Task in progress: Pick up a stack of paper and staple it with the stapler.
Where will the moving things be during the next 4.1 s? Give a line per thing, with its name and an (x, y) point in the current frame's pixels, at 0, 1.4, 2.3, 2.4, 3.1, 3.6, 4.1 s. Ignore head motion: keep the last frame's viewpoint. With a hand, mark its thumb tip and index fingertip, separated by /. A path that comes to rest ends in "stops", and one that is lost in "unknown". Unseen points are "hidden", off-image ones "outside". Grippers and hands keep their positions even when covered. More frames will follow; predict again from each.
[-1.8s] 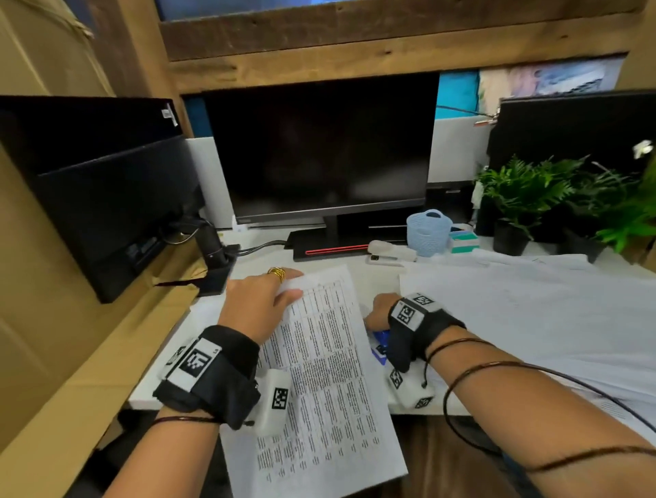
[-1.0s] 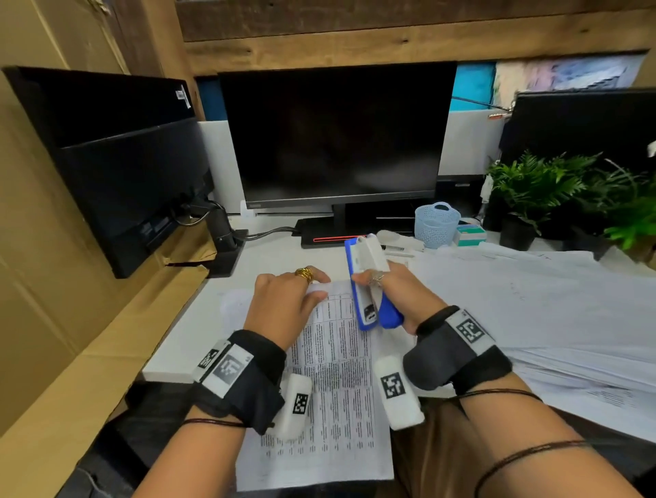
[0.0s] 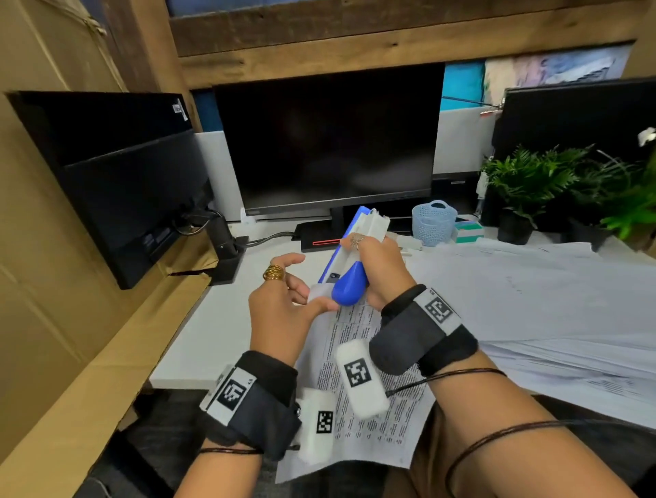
blue and white stapler: (352, 257) (385, 268) (368, 303) (371, 304) hidden hidden (364, 306)
paper stack with dense printed text: (346, 385) (367, 379) (328, 402) (328, 406) (370, 362) (457, 363) (643, 473)
left hand: (338, 299)/(304, 258) (352, 309)/(351, 291) (303, 303)/(301, 296) (300, 304)/(299, 297) (342, 294)/(349, 300) (422, 302)/(433, 316) (585, 355)/(578, 329)
right hand: (340, 241)/(343, 239) (387, 225)/(382, 241) (352, 286)/(357, 291) (357, 292)/(367, 297) (385, 308)/(380, 294) (484, 344)/(464, 297) outside

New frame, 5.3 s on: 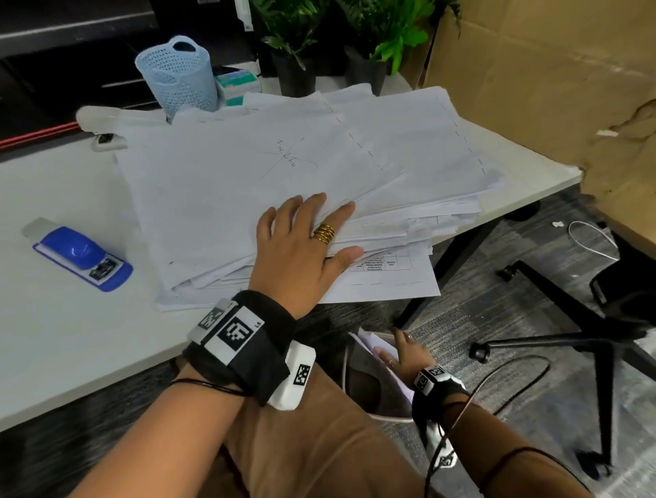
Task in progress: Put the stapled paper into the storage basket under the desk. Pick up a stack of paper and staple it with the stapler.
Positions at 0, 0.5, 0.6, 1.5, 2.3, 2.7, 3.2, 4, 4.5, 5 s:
blue and white stapler: (78, 256) (78, 256) (78, 256) (78, 256) (69, 233) (71, 210) outside (23, 215) (36, 234) (34, 235)
paper stack with dense printed text: (383, 365) (386, 430) (386, 430) (386, 430) hidden hidden hidden hidden hidden hidden
white paper stack with crossed-out handwriting: (266, 180) (266, 180) (266, 180) (225, 193) outside outside outside outside outside (38, 423)
left hand: (356, 246)/(344, 210) (342, 244)/(324, 208) (323, 237)/(317, 216) (134, 121)/outside outside outside outside outside outside (42, 316)/outside
right hand: (373, 348)/(392, 333) (433, 296)/(444, 312) (460, 277)/(467, 282) (379, 210)/(374, 172) (17, 254)/(99, 233) (45, 228)/(81, 191) outside outside outside outside

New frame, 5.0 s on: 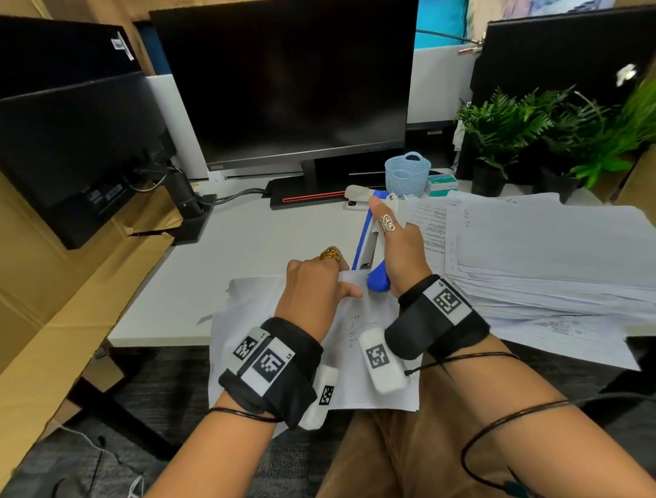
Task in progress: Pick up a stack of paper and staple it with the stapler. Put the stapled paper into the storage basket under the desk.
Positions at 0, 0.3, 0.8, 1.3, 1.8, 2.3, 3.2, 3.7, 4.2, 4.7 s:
blue and white stapler: (374, 240) (362, 248) (348, 245) (340, 262) hidden hidden (340, 266) stops
white paper stack with crossed-out handwriting: (318, 344) (314, 356) (289, 360) (283, 363) (328, 299) (366, 294) (507, 421) (548, 453) (537, 479) (521, 462)
left hand: (363, 280)/(342, 266) (354, 286)/(334, 274) (310, 287)/(297, 281) (296, 283)/(288, 275) (351, 248)/(346, 247) (366, 245)/(372, 255) (536, 309)/(520, 285) (541, 307)/(533, 285) (538, 309)/(528, 287) (537, 306)/(527, 287)
right hand: (375, 201)/(372, 200) (360, 209)/(360, 222) (320, 231)/(332, 237) (312, 240)/(336, 245) (402, 250)/(390, 244) (440, 256)/(435, 261) (581, 403)/(584, 386) (615, 448)/(629, 455) (573, 453)/(565, 451) (534, 420)/(546, 435)

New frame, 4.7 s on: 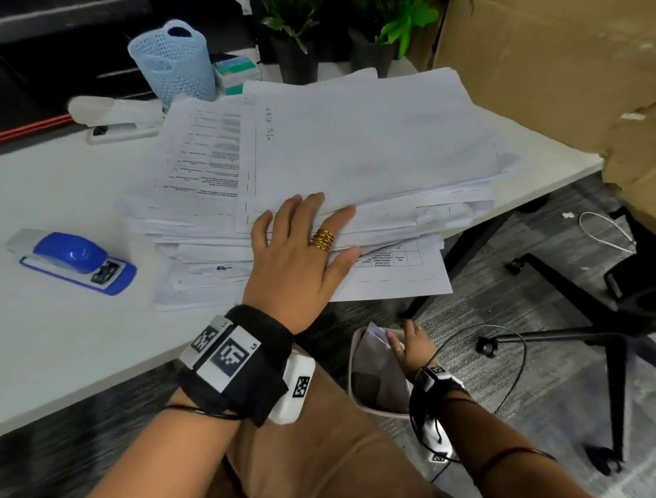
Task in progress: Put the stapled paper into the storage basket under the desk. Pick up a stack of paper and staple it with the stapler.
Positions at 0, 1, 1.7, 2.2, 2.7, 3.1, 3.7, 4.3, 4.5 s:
blue and white stapler: (74, 261) (74, 261) (74, 261) (74, 261) (74, 261) (74, 261) (74, 261) (74, 261) (32, 258)
white paper stack with crossed-out handwriting: (381, 365) (385, 415) (385, 415) hidden hidden hidden hidden hidden hidden
white paper stack with a small handwritten edge note: (364, 142) (364, 142) (269, 173) (199, 209) (151, 244) (182, 271) (9, 376) outside outside
left hand: (351, 244)/(344, 213) (306, 246)/(289, 197) (197, 177)/(202, 179) (26, 182)/(67, 172) (37, 271)/(41, 252) (100, 321)/(79, 299) outside outside outside
right hand: (385, 329)/(399, 329) (349, 205)/(370, 178) (283, 216)/(269, 184) (331, 196)/(262, 176) (264, 227)/(213, 192) (291, 145)/(288, 152) (199, 235)/(164, 182) outside/(19, 203) (26, 279)/(55, 248)

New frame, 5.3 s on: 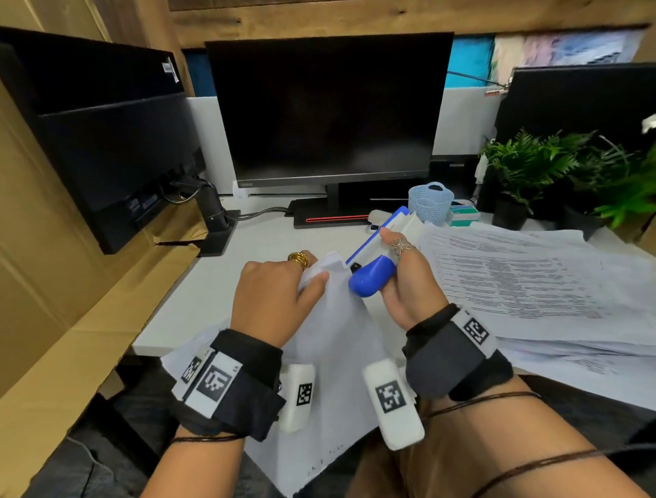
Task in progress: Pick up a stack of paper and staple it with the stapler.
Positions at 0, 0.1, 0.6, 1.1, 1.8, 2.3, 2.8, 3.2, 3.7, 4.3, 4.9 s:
blue and white stapler: (379, 252) (386, 257) (399, 260) (394, 256) (390, 261) (380, 270) (363, 246) (350, 293) hidden hidden (352, 300)
white paper stack with a small handwritten edge note: (318, 370) (322, 371) (358, 373) (363, 374) (354, 366) (352, 377) (346, 374) (335, 390) (342, 334) (433, 343) (564, 355)
left hand: (330, 264)/(312, 258) (333, 269)/(316, 269) (386, 296)/(353, 289) (382, 292)/(348, 295) (361, 294)/(317, 312) (376, 327)/(355, 307) (329, 303)/(315, 286) (309, 314)/(304, 300) (325, 282)/(311, 262) (384, 301)/(388, 307) (480, 297)/(480, 280)
right hand: (381, 231)/(390, 222) (387, 232)/(400, 227) (397, 223)/(405, 227) (390, 221)/(392, 227) (394, 223)/(390, 227) (365, 241)/(375, 244) (349, 210)/(360, 222) (339, 289)/(358, 280) (353, 292)/(348, 278) (443, 305)/(437, 300) (600, 302)/(635, 252)

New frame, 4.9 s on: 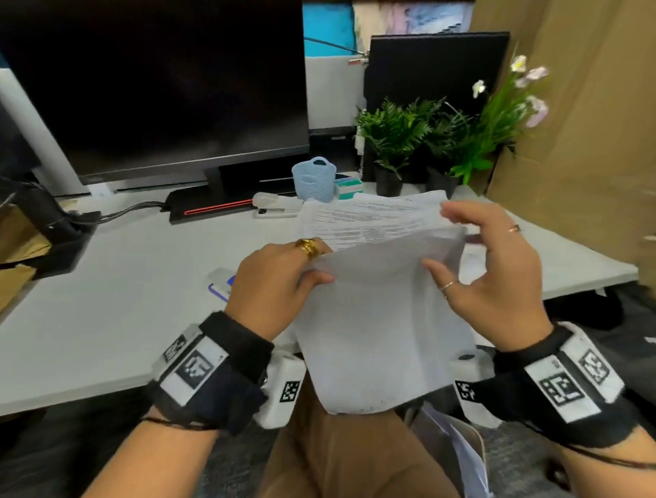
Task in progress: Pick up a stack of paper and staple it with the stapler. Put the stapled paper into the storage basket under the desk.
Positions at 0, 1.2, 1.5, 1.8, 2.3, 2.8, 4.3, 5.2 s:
blue and white stapler: (222, 285) (222, 285) (222, 285) (222, 285) (222, 285) (222, 285) (240, 284) (246, 249)
white paper stack with a small handwritten edge note: (381, 320) (450, 411) (447, 422) (452, 447) (452, 447) (452, 447) hidden hidden
paper stack with a printed table: (377, 221) (377, 221) (377, 221) (377, 221) (377, 221) (370, 264) (185, 377) (196, 392)
left hand: (333, 273)/(331, 256) (447, 285)/(439, 264) (446, 286)/(437, 265) (447, 287)/(438, 265) (415, 309)/(406, 263) (394, 306)/(391, 282) (60, 322)/(65, 305) (156, 281)/(120, 320)
right hand: (424, 259)/(438, 210) (489, 395)/(487, 396) (465, 425)/(471, 402) (456, 407)/(462, 394) (517, 313)/(527, 334) (448, 259)/(468, 281) (209, 282)/(245, 274) (237, 210)/(242, 211)

